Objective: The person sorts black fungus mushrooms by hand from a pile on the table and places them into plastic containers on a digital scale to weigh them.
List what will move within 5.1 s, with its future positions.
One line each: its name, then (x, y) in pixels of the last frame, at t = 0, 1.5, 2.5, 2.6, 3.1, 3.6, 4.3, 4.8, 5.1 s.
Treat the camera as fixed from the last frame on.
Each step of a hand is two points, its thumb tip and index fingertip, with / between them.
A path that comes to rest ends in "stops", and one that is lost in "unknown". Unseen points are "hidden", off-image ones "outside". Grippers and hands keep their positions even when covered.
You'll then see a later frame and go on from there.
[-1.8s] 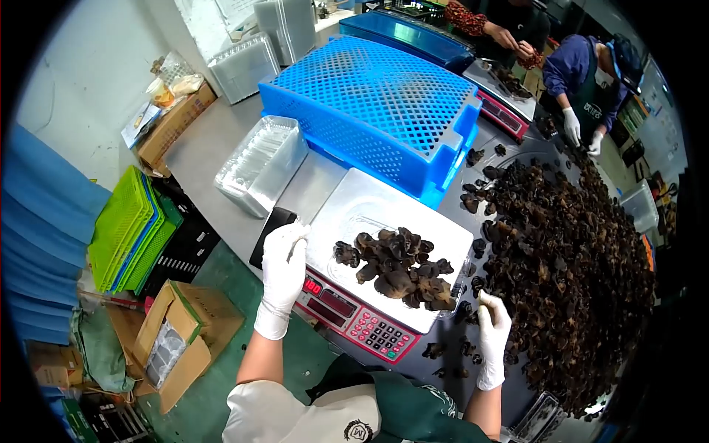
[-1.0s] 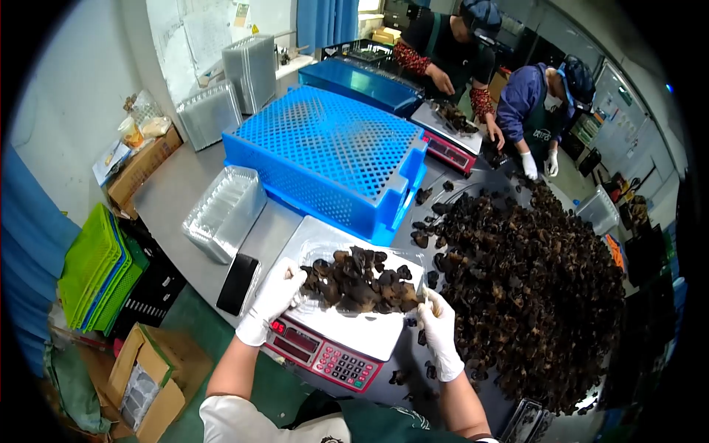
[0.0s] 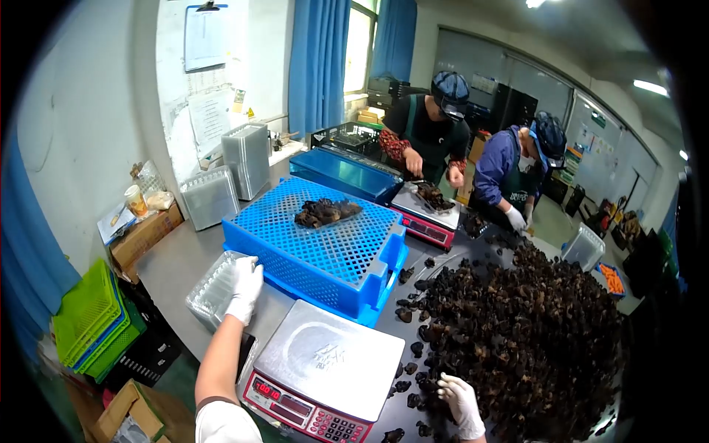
clear plastic tray: (219, 287) (338, 366) stops
handful of black fungus: hidden hidden hidden hidden hidden (402, 421) outside outside outside
left hand: (260, 267)/(254, 260) (332, 415)/(334, 400) (402, 441)/(418, 434) (400, 441)/(415, 434) (427, 425)/(441, 393) (407, 425)/(414, 411) (408, 434)/(412, 440) outside outside
right hand: (448, 381)/(442, 375) (386, 387)/(394, 377) outside outside outside/(473, 442) outside/(487, 441) outside/(482, 441) outside/(458, 437) outside

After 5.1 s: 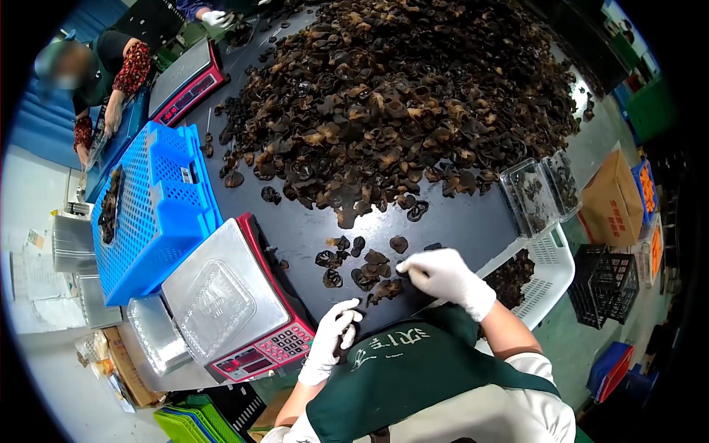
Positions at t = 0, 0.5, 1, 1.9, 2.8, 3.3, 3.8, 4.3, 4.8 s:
small bunch of black fungus: hidden hidden hidden (440, 250) (433, 259) (500, 281) hidden hidden hidden
handful of black fungus: (342, 337) (356, 304) (368, 304) hidden (359, 274) (355, 275) (355, 277) (355, 278) (344, 282)
left hand: (349, 313)/(357, 301) (364, 308)/(359, 292) (371, 308)/(364, 296) (389, 296)/(384, 277) (349, 257)/(342, 246) (342, 265)/(335, 251) (380, 268)/(380, 266) (333, 256)/(337, 248) (319, 267)/(318, 253)
right hand: (407, 272)/(401, 267) (411, 298)/(412, 288) (383, 307)/(374, 291) (438, 255)/(435, 237) (430, 275)/(424, 261) (498, 285)/(502, 280) (507, 266)/(508, 257) (436, 260)/(439, 239) (462, 288)/(469, 238)

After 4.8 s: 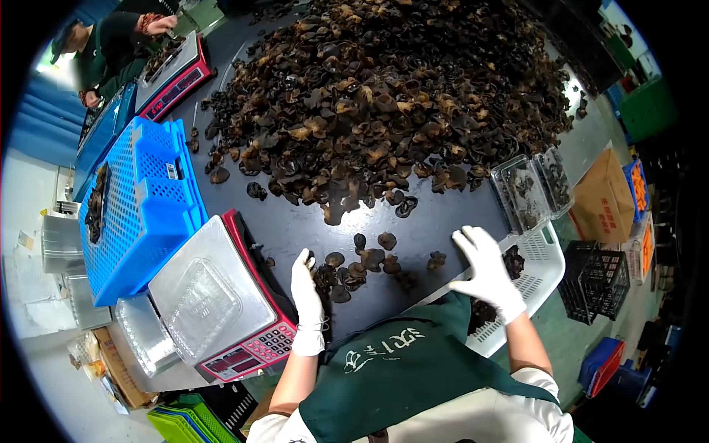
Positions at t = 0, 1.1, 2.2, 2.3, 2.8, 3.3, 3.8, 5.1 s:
handful of black fungus: (331, 279) (198, 309) (192, 310) stops
handful of black fungus: (376, 256) (376, 251) (216, 307) stops
large handful of black fungus: hidden hidden hidden hidden (353, 206) (365, 254) (363, 279) (348, 280)
left hand: (306, 264)/(305, 250) (202, 306)/(202, 298) (155, 340)/(151, 322) (158, 345)/(155, 325) (323, 230)/(314, 202) (346, 268)/(348, 248) (347, 286)/(347, 268) (350, 302)/(312, 249)
right hand: (453, 286)/(459, 234) (365, 226)/(354, 235) (337, 177)/(333, 161) (366, 177)/(365, 156) (389, 211)/(388, 191) (395, 270)/(383, 249) (388, 276)/(378, 263) (373, 288)/(367, 246)

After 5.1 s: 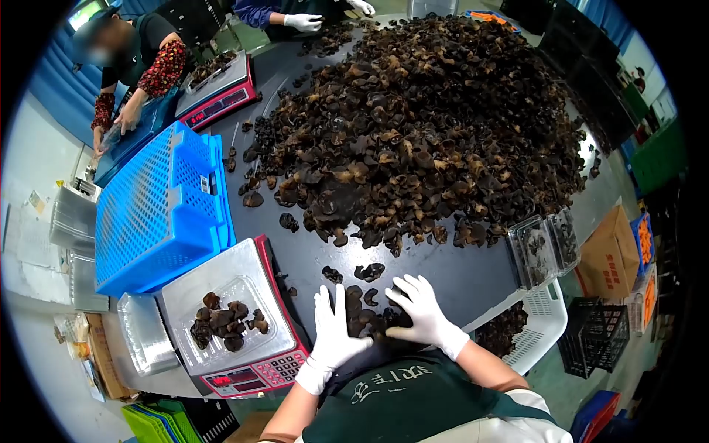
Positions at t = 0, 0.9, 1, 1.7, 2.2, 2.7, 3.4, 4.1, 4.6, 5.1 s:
clear plastic tray: (225, 320) (225, 320) (225, 320) (225, 320) (225, 320) (225, 320) (225, 324) (232, 322) (250, 314) (251, 322)
large handful of black fungus: (370, 318) (379, 317) (379, 317) (381, 313) (375, 326) (288, 319) (213, 324) (222, 323) (237, 321) (255, 319)
left hand: (366, 339)/(338, 285) (322, 304)/(309, 276) (320, 303)/(307, 276) (351, 309)/(364, 288) (373, 337)/(366, 303) (283, 332)/(277, 296) (208, 353)/(177, 320) (228, 358)/(192, 314) (247, 350)/(208, 308) (208, 347)/(178, 324)
right hand: (390, 328)/(390, 289) (402, 281)/(397, 276) (444, 303)/(442, 299) (393, 317)/(393, 278) (380, 334)/(364, 305) (291, 317)/(263, 298) (270, 327)/(241, 289) (365, 338)/(357, 332) (247, 349)/(222, 335) (330, 250)/(321, 239)

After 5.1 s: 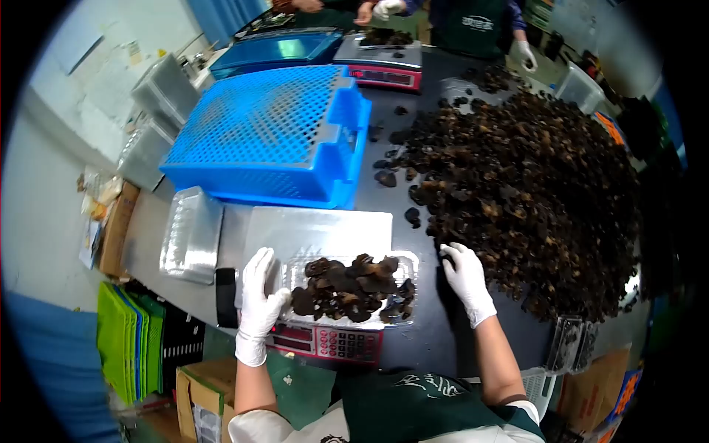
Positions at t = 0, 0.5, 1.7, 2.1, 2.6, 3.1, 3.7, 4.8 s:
clear plastic tray: (349, 288) (349, 288) (354, 288) (332, 286) (326, 285) stops
large handful of black fungus: (349, 287) (349, 287) (367, 284) (343, 283) (335, 281) (335, 283) (336, 281) (328, 285)
left hand: (290, 291)/(270, 254) (244, 286)/(239, 264) (366, 304)/(368, 280) (343, 299)/(345, 282) (344, 308)/(346, 285) (332, 307)/(330, 284) (333, 303)/(332, 292) (245, 298)/(237, 283)
right hand: (445, 261)/(443, 248) (438, 270)/(438, 262) (414, 294)/(418, 265) (444, 261)/(447, 247) (428, 271)/(423, 259) (395, 280)/(392, 274) (383, 294)/(382, 286) (456, 288)/(459, 282)

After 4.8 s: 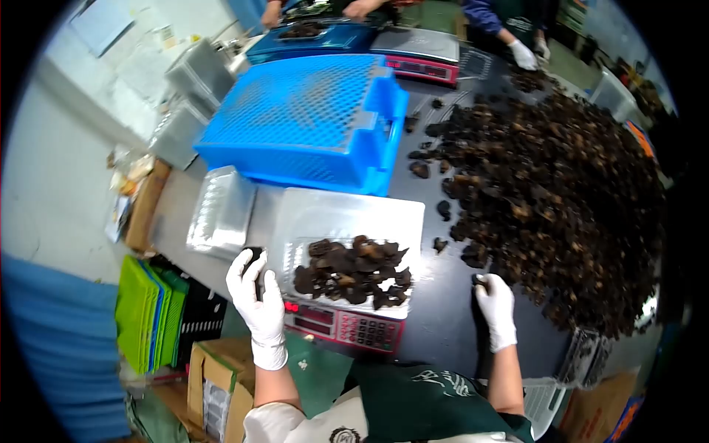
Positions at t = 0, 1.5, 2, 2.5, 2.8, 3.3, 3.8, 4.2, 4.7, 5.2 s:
clear plastic tray: (349, 272) (349, 272) (349, 272) (349, 272) (349, 272) (349, 271) (344, 201) (327, 144) (287, 86) (287, 86)
clear plastic tray: hidden hidden hidden hidden hidden hidden hidden hidden (212, 212) (227, 211)
large handful of black fungus: (351, 270) (351, 270) (351, 270) (351, 270) (351, 270) (351, 270) (345, 198) (328, 139) (286, 84) (286, 84)
small clump of black fungus: (481, 281) (471, 311) (436, 325) (326, 259) (315, 251) hidden hidden hidden hidden hidden
left hand: (271, 276)/(264, 259) (436, 339)/(444, 312) (434, 330)/(441, 319) (315, 269)/(326, 252) (298, 260)/(311, 246) (285, 276)/(279, 265) (280, 216)/(282, 209) (269, 157)/(272, 159) (235, 169)/(225, 160) (215, 207)/(217, 213)
right hand: (480, 286)/(484, 279) (486, 304)/(468, 290) (471, 329)/(465, 307) (463, 327)/(473, 298) (456, 325)/(461, 298) (431, 307)/(430, 284) (410, 214)/(408, 192) (393, 169)/(397, 150) (460, 261)/(455, 248) (457, 335)/(461, 318)

